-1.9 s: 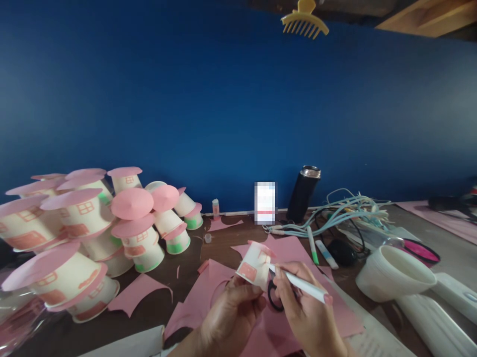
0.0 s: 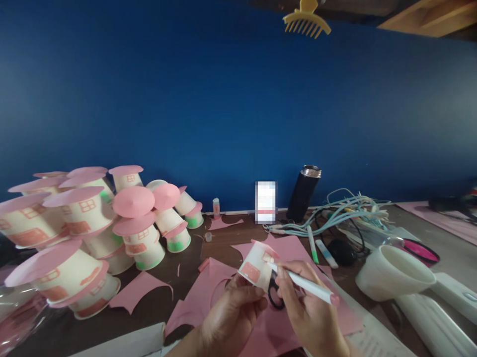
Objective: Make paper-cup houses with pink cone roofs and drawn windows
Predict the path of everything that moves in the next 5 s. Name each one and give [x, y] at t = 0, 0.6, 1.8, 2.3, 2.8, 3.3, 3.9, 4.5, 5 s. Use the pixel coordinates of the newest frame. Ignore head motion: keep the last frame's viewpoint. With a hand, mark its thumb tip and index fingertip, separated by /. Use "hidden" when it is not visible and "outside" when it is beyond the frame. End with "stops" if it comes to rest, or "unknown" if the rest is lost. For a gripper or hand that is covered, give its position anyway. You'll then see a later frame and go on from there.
left hand: [266, 292]/[262, 262] [263, 291]/[260, 274] [270, 299]/[267, 264] [268, 297]/[265, 262] [266, 296]/[262, 264] [265, 294]/[261, 266] [263, 292]/[261, 274] [259, 289]/[252, 278] [263, 293]/[261, 272]

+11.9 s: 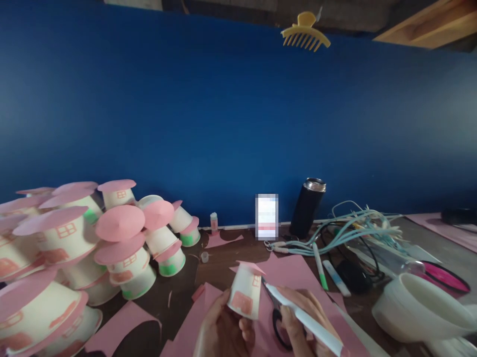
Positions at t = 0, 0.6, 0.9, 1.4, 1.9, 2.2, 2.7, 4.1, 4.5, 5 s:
small paper-cup house with pink roof: [246, 291] [250, 292] [253, 294] [256, 298] stops
white marker with pink ends: [302, 316] [308, 323] [311, 324] [309, 323] [310, 322] [310, 321] [309, 320] [304, 323] [302, 324] [300, 327]
left hand: [236, 288]/[238, 295] [240, 291]/[249, 309] [247, 299]/[258, 320] [252, 306]/[267, 331] [254, 309]/[265, 334] [255, 312]/[263, 332] [256, 311]/[267, 338] [258, 309]/[269, 345] stops
right hand: [287, 308]/[278, 292] [288, 312]/[282, 299] [290, 311]/[284, 302] [289, 312]/[283, 302] [290, 309]/[284, 301] [290, 308]/[284, 300] [290, 307]/[284, 302] [286, 311]/[281, 309] [284, 312]/[280, 311] [282, 315]/[277, 316]

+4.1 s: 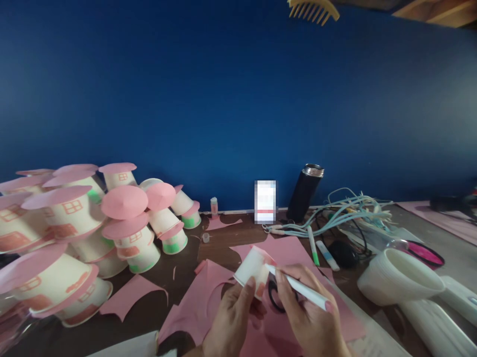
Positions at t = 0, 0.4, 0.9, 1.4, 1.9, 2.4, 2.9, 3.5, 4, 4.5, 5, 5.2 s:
white marker with pink ends: [297, 287] [295, 287] [294, 289] [313, 286] [304, 285] [301, 283] stops
left hand: [256, 277]/[265, 306] [255, 278]/[264, 306] [256, 278]/[265, 305] [248, 270]/[255, 284] [250, 273]/[263, 295] [252, 275]/[263, 301] [251, 276]/[265, 303] [251, 275]/[264, 299] [249, 271]/[262, 296] [249, 271]/[261, 290] [249, 271]/[257, 286] [249, 272]/[257, 287]
right hand: [282, 277]/[277, 276] [280, 278]/[276, 277] [278, 280]/[274, 281] [291, 274]/[288, 273] [287, 274]/[282, 273] [285, 273]/[281, 273] [284, 273]/[281, 273] stops

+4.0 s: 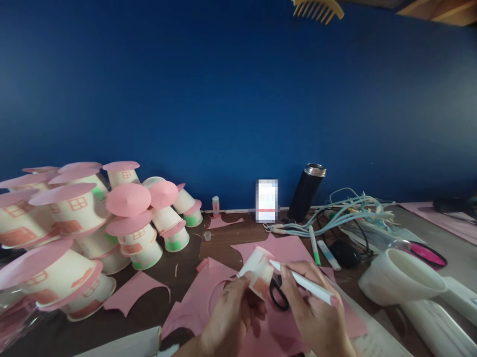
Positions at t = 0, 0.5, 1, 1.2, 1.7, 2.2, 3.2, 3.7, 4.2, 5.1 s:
left hand: [250, 269]/[264, 294] [251, 269]/[262, 288] [251, 269]/[259, 284] [251, 270]/[259, 285] [249, 269]/[259, 287] [249, 268]/[259, 285] [248, 267]/[259, 286] [248, 267]/[260, 289] [251, 270]/[259, 285] [253, 273]/[263, 294]
right hand: [286, 271]/[282, 273] [286, 270]/[283, 274] [286, 272]/[283, 275] [285, 271]/[282, 275] [284, 272]/[280, 275] [282, 274]/[278, 277] [280, 276]/[276, 278] [280, 276]/[276, 278] [287, 276]/[283, 277] [279, 280]/[276, 277]

